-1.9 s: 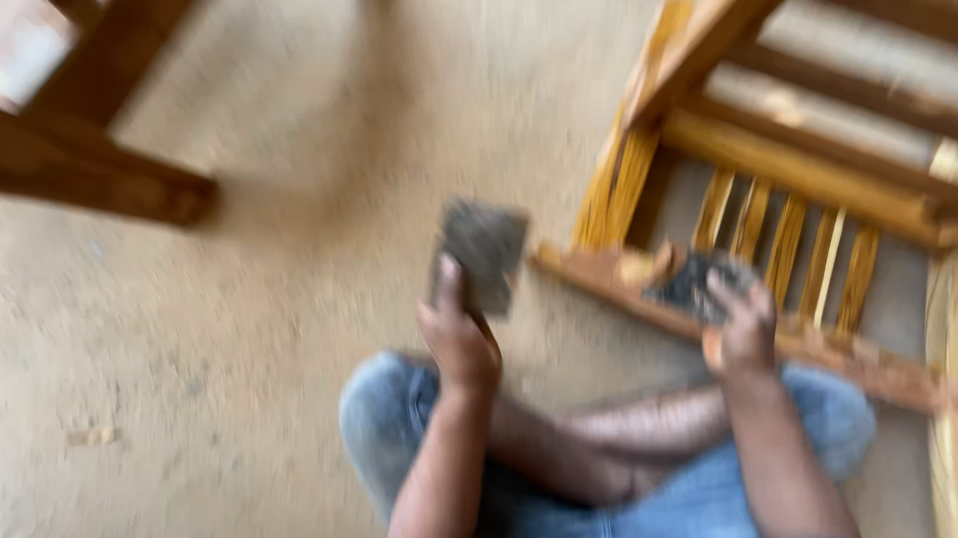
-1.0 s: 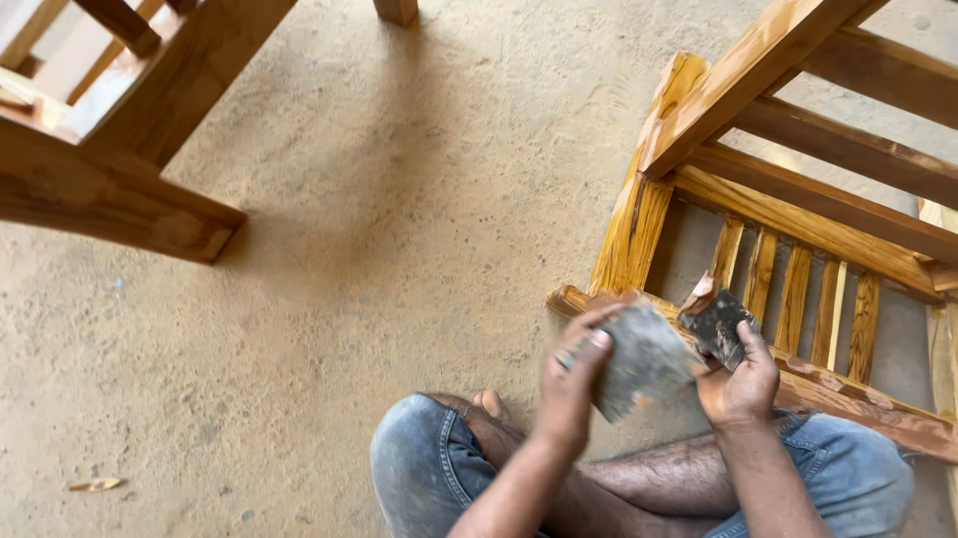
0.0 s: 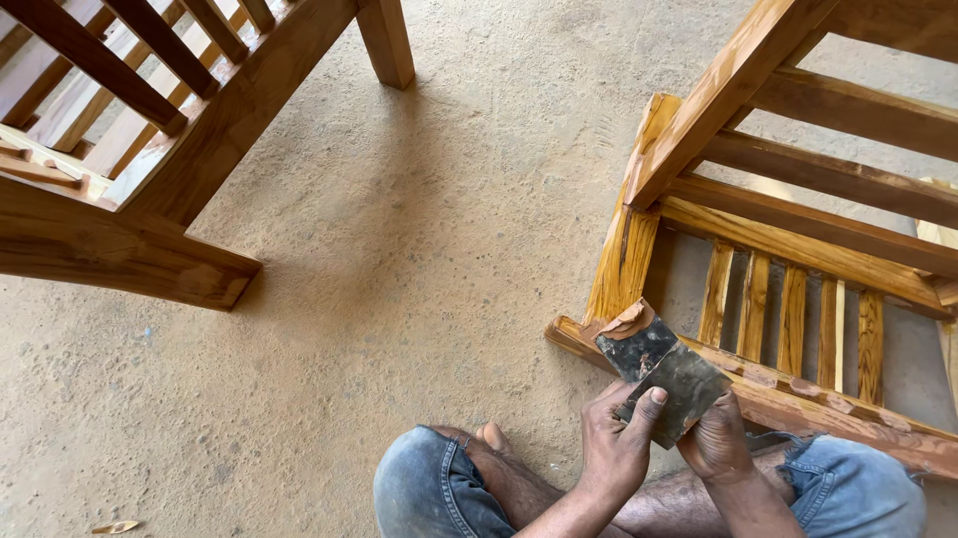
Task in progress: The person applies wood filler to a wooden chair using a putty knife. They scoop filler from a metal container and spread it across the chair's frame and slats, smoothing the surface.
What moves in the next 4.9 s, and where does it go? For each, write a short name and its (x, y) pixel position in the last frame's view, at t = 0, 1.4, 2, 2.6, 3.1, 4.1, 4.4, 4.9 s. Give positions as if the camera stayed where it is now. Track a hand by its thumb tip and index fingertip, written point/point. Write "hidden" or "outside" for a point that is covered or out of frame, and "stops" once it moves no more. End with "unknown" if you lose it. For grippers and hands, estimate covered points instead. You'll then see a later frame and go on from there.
large dark metal scraper plate: (677, 395) (491, 328) (537, 324) (608, 406) (609, 388) (654, 398) (700, 422) (719, 460)
small metal putty blade with brown filler: (636, 341) (431, 303) (484, 287) (602, 328) (587, 313) (644, 329) (675, 368) (731, 403)
left hand: (663, 390)/(668, 391) (455, 351)/(483, 337) (510, 330)/(525, 322) (580, 387)/(594, 394) (569, 372)/(585, 385) (635, 384)/(643, 391) (686, 411)/(684, 413) (714, 447)/(709, 439)
right hand: (690, 391)/(678, 374) (623, 336)/(606, 335) (652, 340)/(621, 291) (664, 309)/(629, 333) (707, 353)/(718, 322) (682, 384)/(685, 370) (763, 404)/(695, 381) (769, 431)/(732, 406)

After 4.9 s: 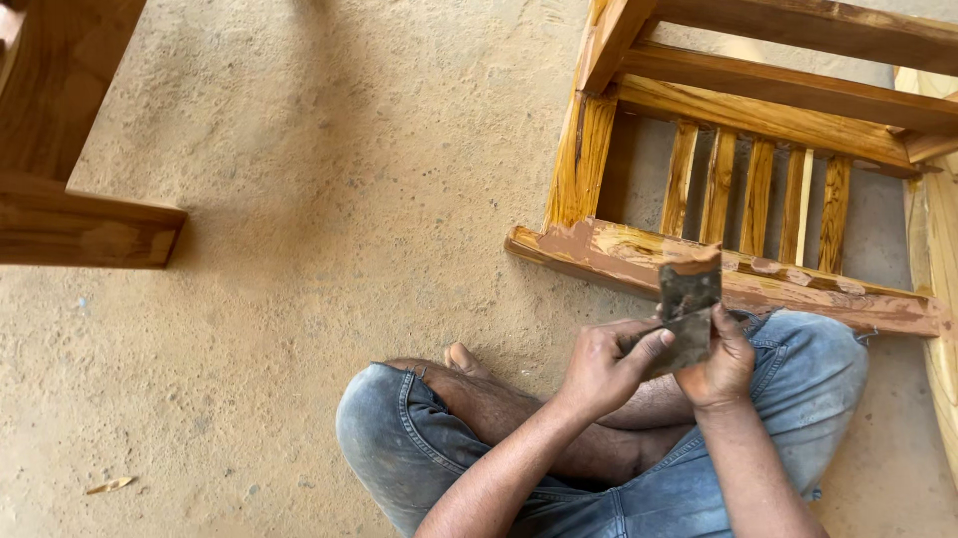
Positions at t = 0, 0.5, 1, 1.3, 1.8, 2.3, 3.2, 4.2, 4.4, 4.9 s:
large dark metal scraper plate: (674, 345) (708, 420) (706, 419) (720, 428) (727, 421) (739, 424) (729, 428) (731, 434) stops
small metal putty blade with brown filler: (690, 288) (708, 213) (602, 118) (627, 121) (614, 95) (611, 122) (630, 94) (635, 70) (626, 79) (614, 89)
left hand: (668, 334)/(665, 326) (706, 407)/(695, 401) (711, 412)/(705, 403) (726, 418)/(717, 406) (733, 417)/(725, 412) (736, 425)/(730, 421) (734, 422)/(725, 419) (742, 428)/(731, 426) stops
right hand: (726, 310)/(692, 291) (719, 212)/(733, 193) (604, 116)/(577, 109) (652, 132)/(614, 122) (641, 104)/(600, 88) (641, 125)/(597, 119) (638, 100)/(610, 82) (643, 76)/(618, 66) (639, 78)/(614, 67) (631, 101)/(593, 89)

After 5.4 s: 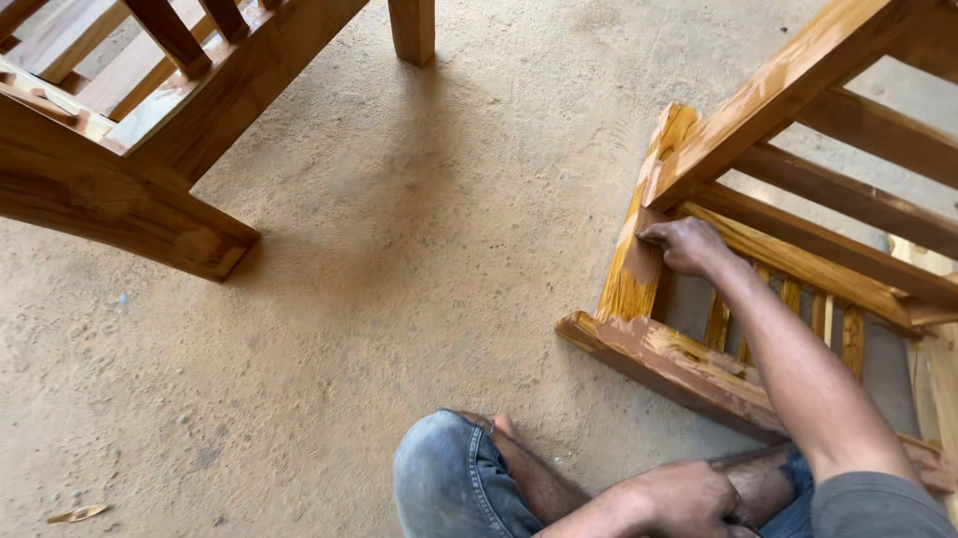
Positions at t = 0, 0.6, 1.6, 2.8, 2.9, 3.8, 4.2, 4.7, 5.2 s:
large dark metal scraper plate: outside outside outside outside outside outside outside outside (727, 452)
small metal putty blade with brown filler: (653, 239) (689, 270) (637, 286) (649, 349) (650, 321) (674, 321) (650, 327) (715, 388) (720, 388)
left hand: outside/(739, 534) outside outside outside outside outside outside outside/(721, 537) (715, 432)/(713, 429)
right hand: (672, 250)/(637, 236) (698, 283)/(677, 262) (658, 297)/(631, 281) (660, 354)/(640, 342) (665, 330)/(638, 316) (687, 339)/(665, 319) (670, 337)/(643, 328) (716, 394)/(711, 370) (740, 382)/(726, 375)

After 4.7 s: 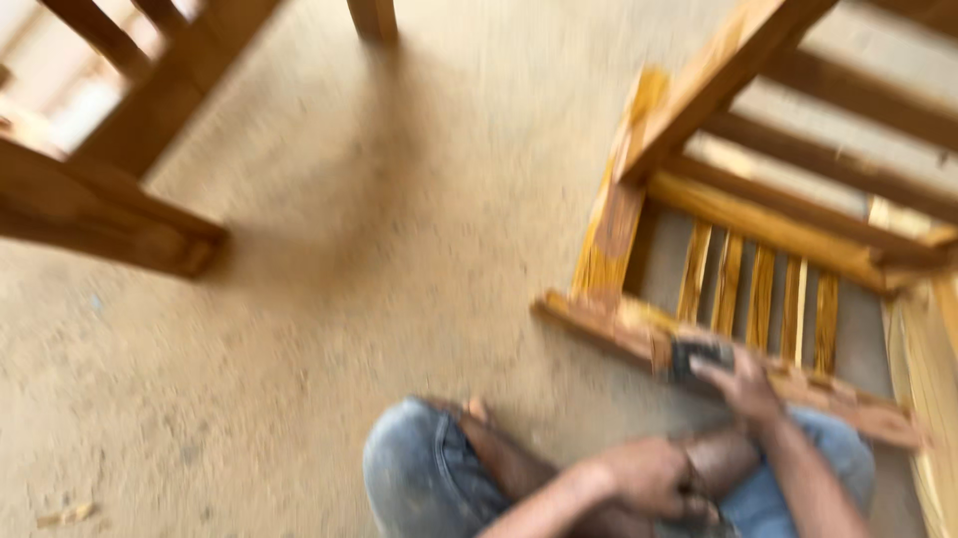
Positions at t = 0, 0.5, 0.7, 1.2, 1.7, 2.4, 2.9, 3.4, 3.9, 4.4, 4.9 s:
large dark metal scraper plate: (704, 523) (696, 422) (670, 394) (646, 370) (414, 310) (477, 301) (488, 290) (497, 287) (498, 286) (531, 301) (514, 310)
small metal putty blade with brown filler: (692, 359) (699, 358) (702, 345) (717, 356) (722, 365) (693, 372) (600, 309) (587, 311) (627, 304) (695, 349) (761, 344)
left hand: (710, 519)/(695, 502) (683, 403)/(683, 400) (656, 382)/(663, 382) (626, 380)/(639, 358) (420, 335)/(405, 306) (463, 325)/(459, 309) (477, 311)/(476, 299) (487, 310)/(492, 301) (489, 310)/(495, 303) (519, 322)/(518, 303) (501, 330)/(497, 308)
right hand: (693, 364)/(688, 341) (717, 351)/(705, 345) (725, 351)/(716, 343) (729, 363)/(722, 345) (737, 370)/(730, 343) (703, 375)/(700, 367) (619, 309)/(597, 311) (621, 305)/(582, 311) (650, 311)/(631, 301) (706, 357)/(704, 334) (783, 356)/(775, 333)

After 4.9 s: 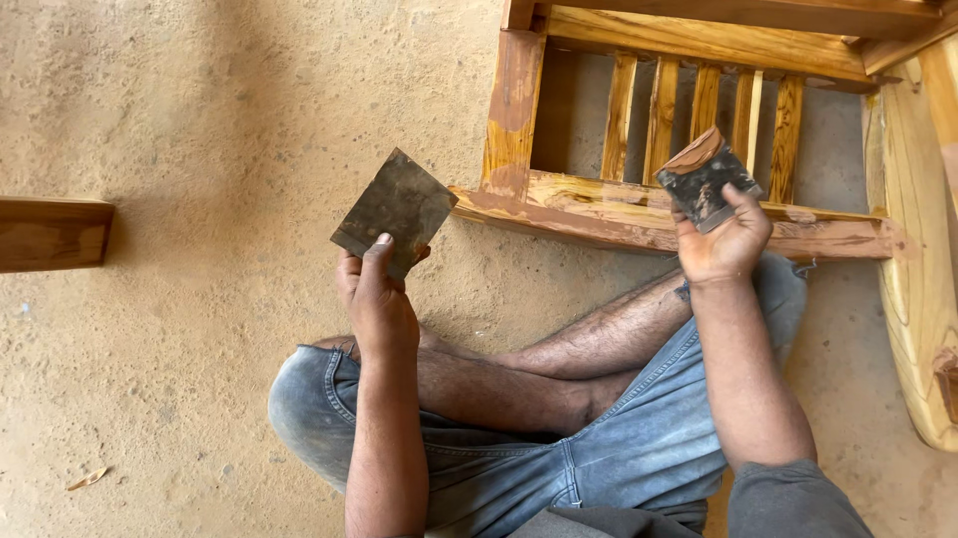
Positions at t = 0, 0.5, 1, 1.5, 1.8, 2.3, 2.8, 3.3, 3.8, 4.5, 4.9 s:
large dark metal scraper plate: (394, 214) (395, 214) (400, 212) (411, 210) (406, 211) (413, 206) (412, 204) (417, 203) (415, 202) (447, 194) (458, 200)
small metal putty blade with brown filler: (707, 179) (714, 170) (642, 72) (676, 74) (634, 59) (643, 99) (665, 95) (673, 102) (641, 140) (764, 129) (764, 131)
left hand: (380, 239)/(376, 216) (381, 240)/(379, 219) (387, 237)/(389, 219) (395, 236)/(398, 220) (393, 236)/(398, 220) (399, 236)/(407, 220) (398, 231)/(406, 215) (402, 231)/(409, 215) (401, 231)/(411, 214) (436, 216)/(446, 198) (443, 223)/(451, 204)
right hand: (729, 188)/(723, 162) (727, 176)/(728, 158) (655, 88)/(633, 71) (686, 86)/(660, 70) (665, 78)/(629, 53) (681, 114)/(634, 109) (684, 117)/(658, 94) (691, 120)/(658, 101) (676, 150)/(630, 138) (769, 121)/(789, 95) (770, 130)/(788, 109)

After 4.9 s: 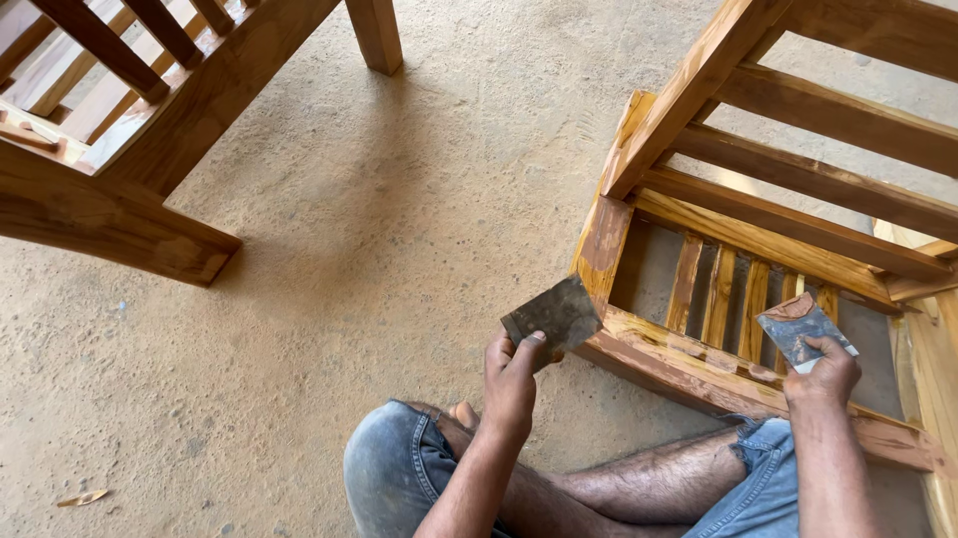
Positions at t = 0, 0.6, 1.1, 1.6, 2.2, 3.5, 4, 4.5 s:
large dark metal scraper plate: (552, 320) (520, 340) (525, 340) (527, 343) (529, 337) (563, 312) (585, 318) (603, 339)
small metal putty blade with brown filler: (805, 332) (769, 317) (735, 286) (728, 293) (739, 267) hidden hidden (736, 304)
left hand: (536, 335)/(543, 322) (504, 357)/(506, 336) (507, 356)/(510, 340) (509, 360)/(511, 343) (514, 355)/(516, 343) (549, 322)/(551, 310) (568, 322)/(573, 320) (589, 343)/(595, 330)
right hand: (812, 333)/(826, 319) (779, 325)/(783, 313) (750, 300)/(733, 275) (736, 313)/(713, 292) (753, 286)/(724, 257) unknown

